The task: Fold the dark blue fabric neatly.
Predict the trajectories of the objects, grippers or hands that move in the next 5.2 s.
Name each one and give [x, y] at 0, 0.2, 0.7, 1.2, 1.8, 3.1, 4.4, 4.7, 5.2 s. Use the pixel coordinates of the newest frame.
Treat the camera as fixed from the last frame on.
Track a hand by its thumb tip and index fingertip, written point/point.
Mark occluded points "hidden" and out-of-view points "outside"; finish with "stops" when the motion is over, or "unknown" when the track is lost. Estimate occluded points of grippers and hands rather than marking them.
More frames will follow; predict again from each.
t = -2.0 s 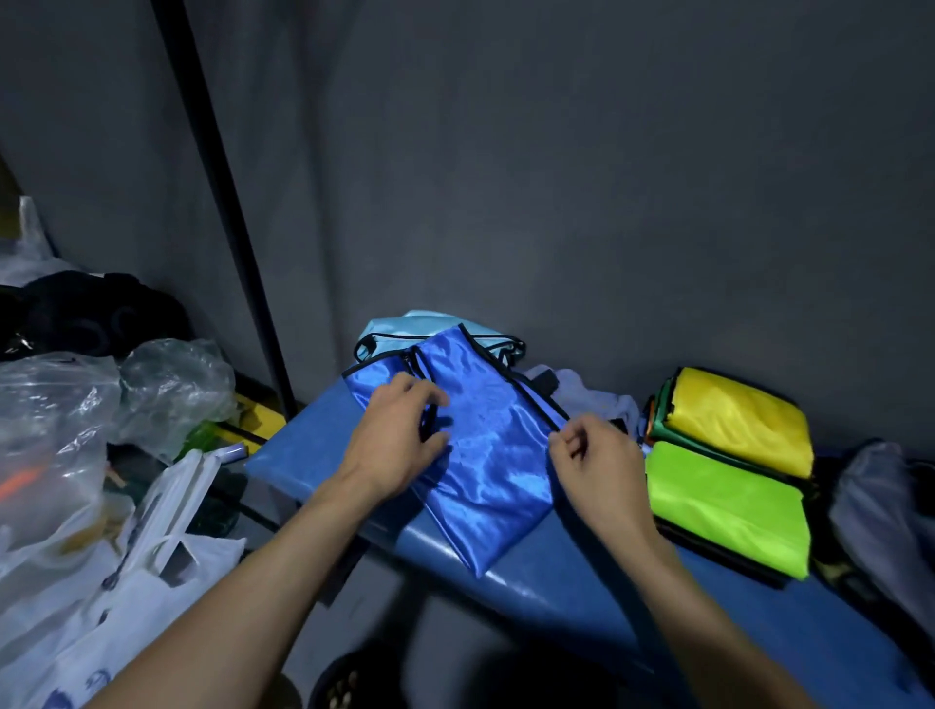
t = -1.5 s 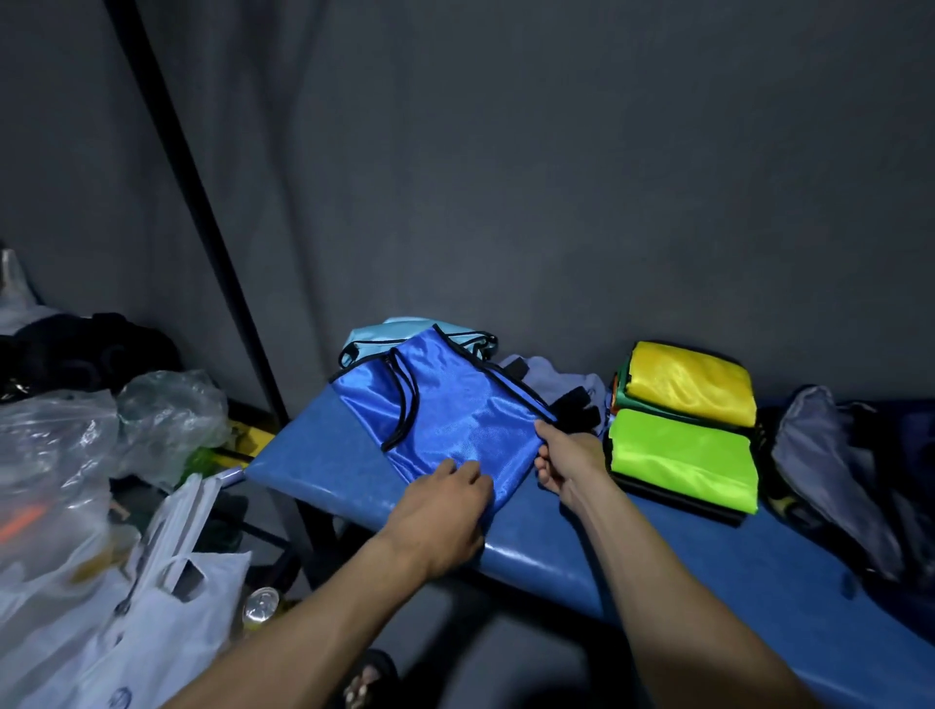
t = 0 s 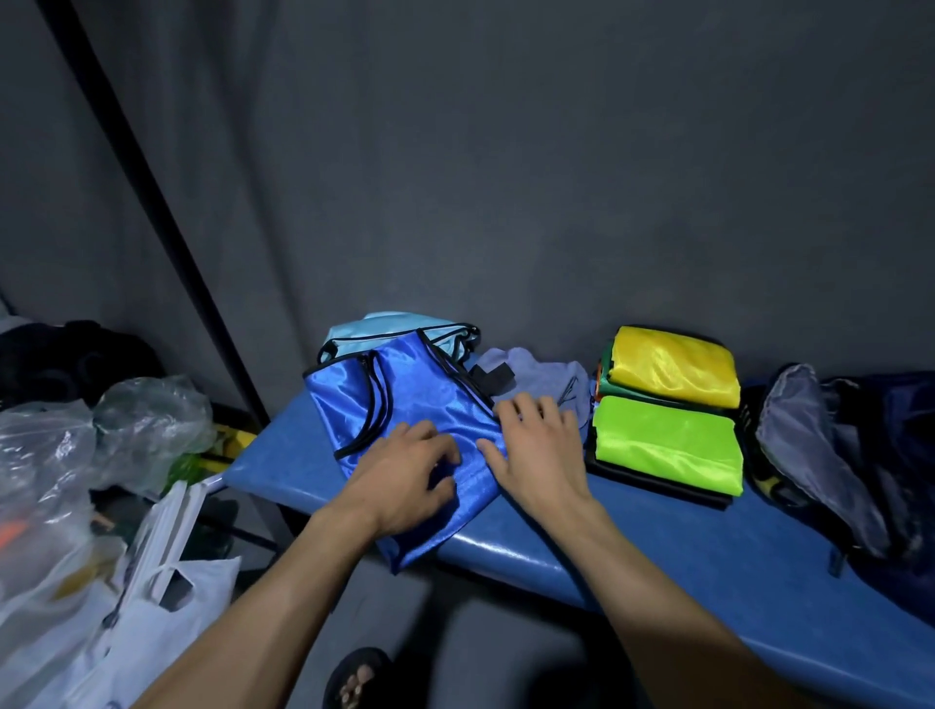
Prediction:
dark blue satin vest: [416, 417] [416, 405] [415, 405] [418, 419] [467, 510] [462, 504] [462, 506] [467, 497] [469, 477]
lavender-gray cloth: [536, 376] [536, 376] [536, 376] [536, 376] [536, 376] [525, 357] [496, 358] stops
left hand: [453, 482]/[457, 463] [452, 478]/[459, 421] [466, 508]/[448, 464] [451, 514]/[437, 498] [484, 488]/[477, 429] [478, 326]/[490, 311] [400, 396]/[397, 383] [497, 496]/[490, 438] [460, 457]/[463, 441]
right hand: [488, 445]/[509, 423] [489, 411]/[503, 416] [498, 412]/[516, 424] [495, 465]/[489, 505] [535, 478]/[528, 466] [539, 472]/[529, 469] [545, 431]/[565, 469] [525, 466]/[529, 447] [490, 422]/[483, 402]

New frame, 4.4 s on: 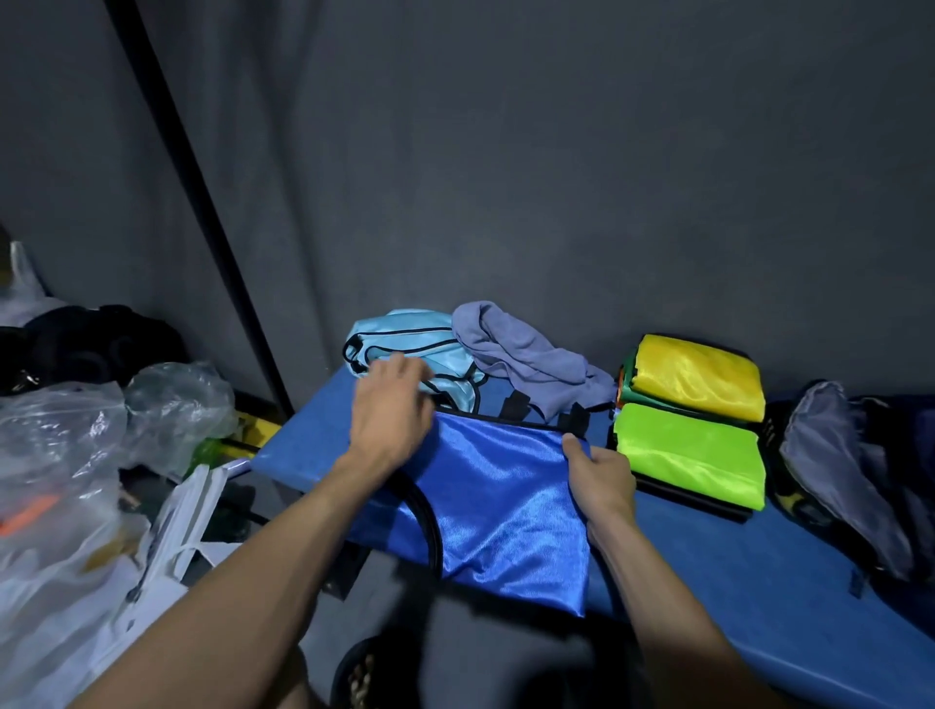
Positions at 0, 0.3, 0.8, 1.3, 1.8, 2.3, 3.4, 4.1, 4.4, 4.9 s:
dark blue satin vest: [482, 504] [488, 496] [491, 477] [420, 495] [426, 474] [424, 473] [501, 460] [461, 457] stops
left hand: [425, 394]/[423, 381] [518, 497]/[511, 439] [483, 456]/[485, 441] [386, 419]/[379, 440] [385, 412]/[393, 432] [389, 410]/[385, 415] [438, 437]/[439, 384] [422, 399]/[424, 402] stops
right hand: [566, 435]/[586, 474] [547, 468]/[551, 450] [515, 424]/[509, 404] [366, 481]/[382, 414] [475, 561]/[479, 547] [473, 559]/[468, 554] [524, 332]/[510, 316] [515, 483]/[517, 471] [506, 521]/[521, 506] [537, 510]/[533, 502]

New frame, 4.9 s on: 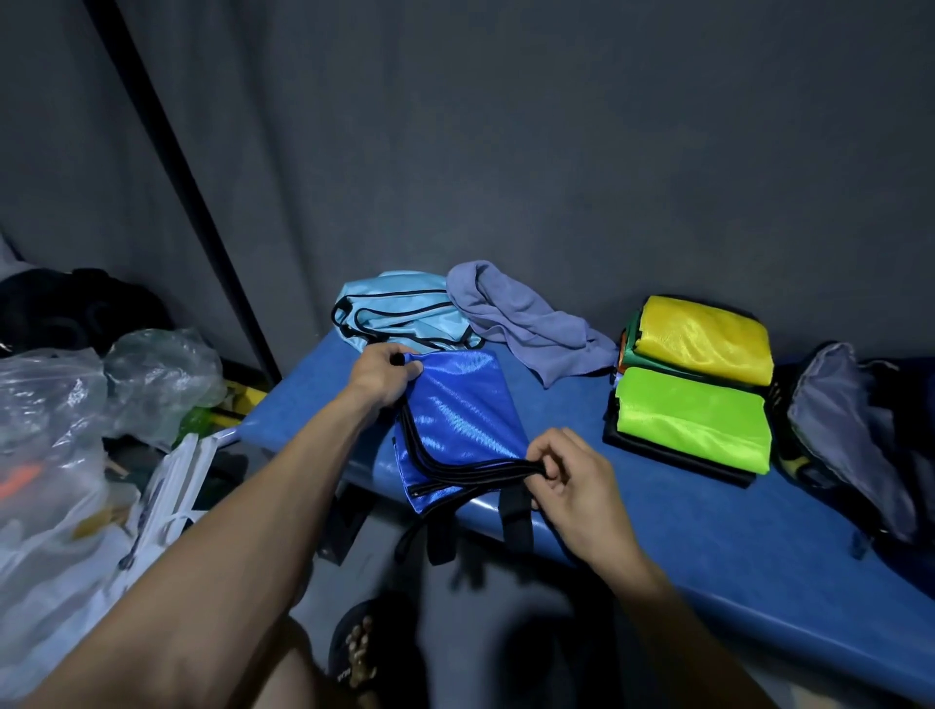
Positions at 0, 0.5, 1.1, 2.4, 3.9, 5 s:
dark blue satin vest: [460, 424] [473, 446] [456, 410] [455, 436] [459, 426] [472, 447]
left hand: [421, 361]/[421, 362] [496, 413]/[510, 413] [498, 483]/[499, 486] [411, 542]/[409, 542] [426, 538]/[427, 454] [429, 426]/[392, 466]
right hand: [536, 475]/[532, 468] [540, 577]/[517, 499] [523, 446]/[529, 463] [452, 519]/[452, 467] [509, 513]/[472, 452] [528, 437]/[510, 422]

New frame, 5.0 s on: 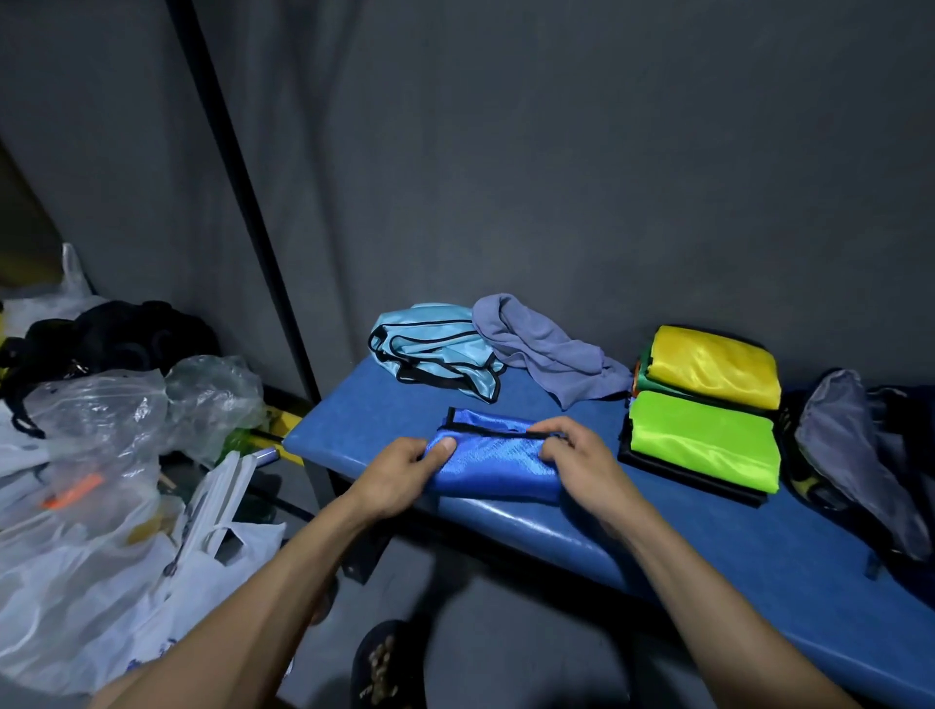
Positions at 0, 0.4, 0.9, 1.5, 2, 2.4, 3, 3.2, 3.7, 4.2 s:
dark blue satin vest: [494, 459] [494, 447] [484, 447] [486, 444] [484, 445] [487, 443] [512, 448] [514, 449] [506, 445] [497, 448]
left hand: [455, 439]/[421, 475] [459, 410]/[433, 447] [455, 398]/[443, 400] [456, 389]/[464, 391] [453, 382]/[461, 396] [457, 416]/[436, 436] [492, 423]/[501, 414] [487, 425]/[495, 417] [475, 413]/[473, 408] [467, 415]/[445, 418]
right hand: [545, 451]/[529, 437] [542, 408]/[540, 429] [540, 419]/[536, 434] [544, 418]/[533, 433] [543, 418]/[535, 432] [545, 417]/[536, 432] [541, 407]/[547, 423] [538, 406]/[561, 433] [528, 404]/[545, 414] [540, 411]/[555, 428]

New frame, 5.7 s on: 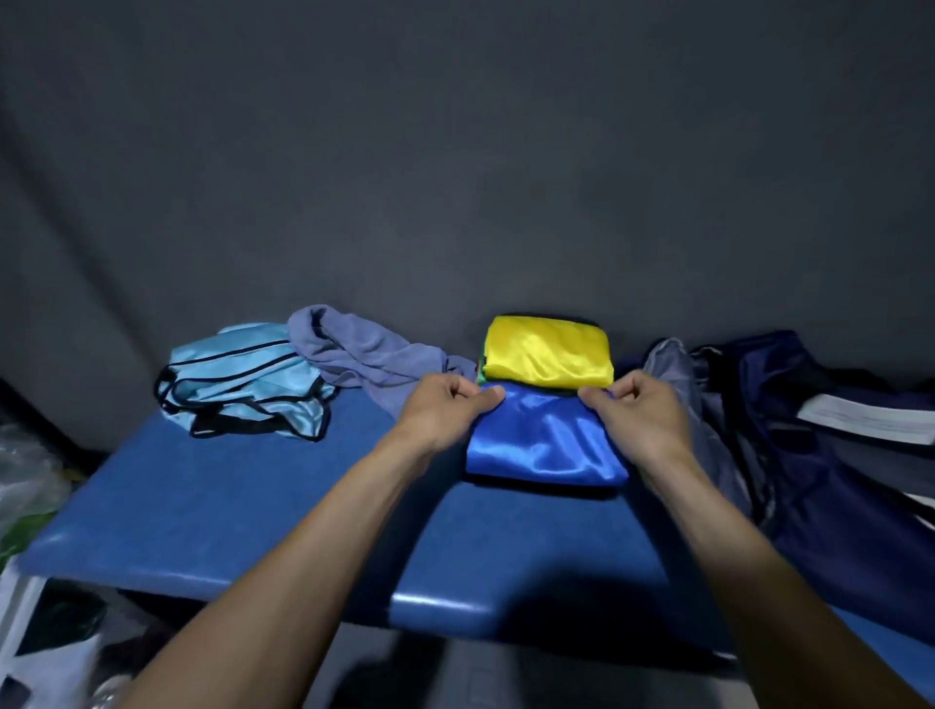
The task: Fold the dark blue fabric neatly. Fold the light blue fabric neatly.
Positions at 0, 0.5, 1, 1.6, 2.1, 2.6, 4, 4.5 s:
dark blue satin vest: [544, 436] [551, 410] [533, 416] [542, 431] [537, 436] [533, 431] [547, 455] [547, 455]
light blue satin vest: [244, 382] [244, 382] [244, 382] [244, 382] [244, 382] [244, 382] [240, 453] [322, 532]
left hand: [503, 387]/[481, 409] [502, 365]/[496, 375] [497, 378]/[481, 384] [529, 438]/[520, 405] [532, 443]/[519, 402] [519, 435]/[515, 401] [73, 350]/[80, 368] [257, 392]/[254, 355]
right hand: [581, 387]/[609, 405] [588, 367]/[608, 384] [567, 391]/[576, 395] [558, 425]/[576, 403] [548, 435]/[571, 401] [545, 439]/[572, 409] [278, 449]/[281, 443] [380, 389]/[357, 375]

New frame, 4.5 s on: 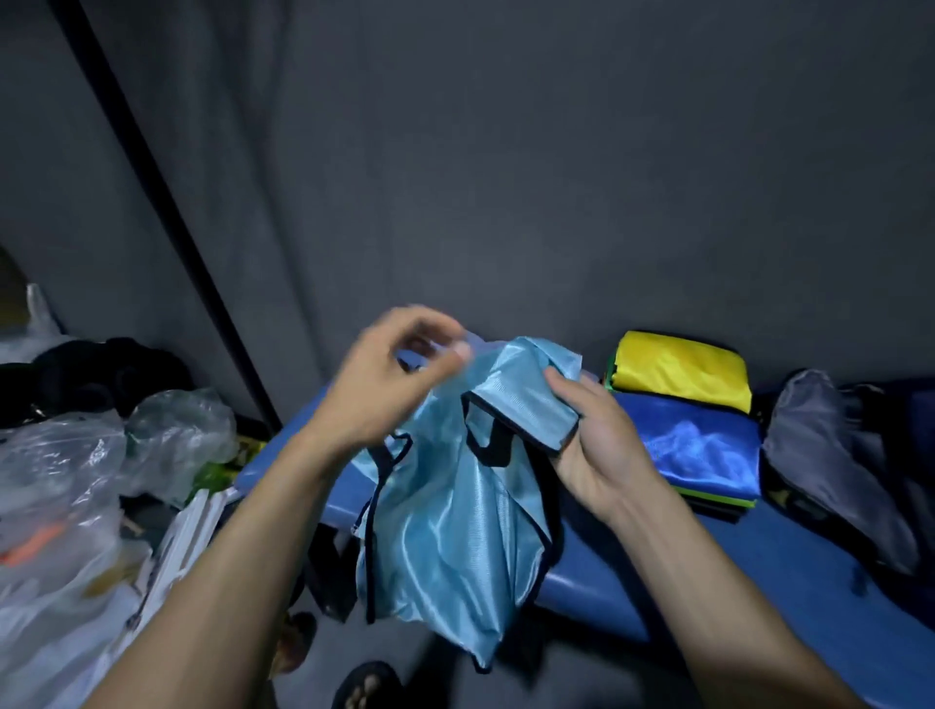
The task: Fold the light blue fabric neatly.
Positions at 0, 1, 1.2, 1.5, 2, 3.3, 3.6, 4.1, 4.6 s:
light blue satin vest: [465, 497] [508, 551] [491, 552] [423, 567] [403, 642] [467, 461] [510, 437] [521, 477] [488, 473]
left hand: [463, 356]/[460, 330] [396, 379]/[417, 370] [398, 403]/[426, 395] [342, 455]/[379, 430] [363, 455]/[378, 441] [464, 228]/[494, 276] [531, 197]/[525, 262] [554, 106]/[541, 161] [471, 102]/[485, 102]
right hand: [544, 373]/[520, 361] [555, 414]/[536, 403] [500, 502]/[477, 462] [434, 527]/[410, 471] [453, 538]/[474, 375] [528, 315]/[559, 242] [607, 222]/[595, 232] [517, 183]/[497, 194] [535, 108]/[533, 191]

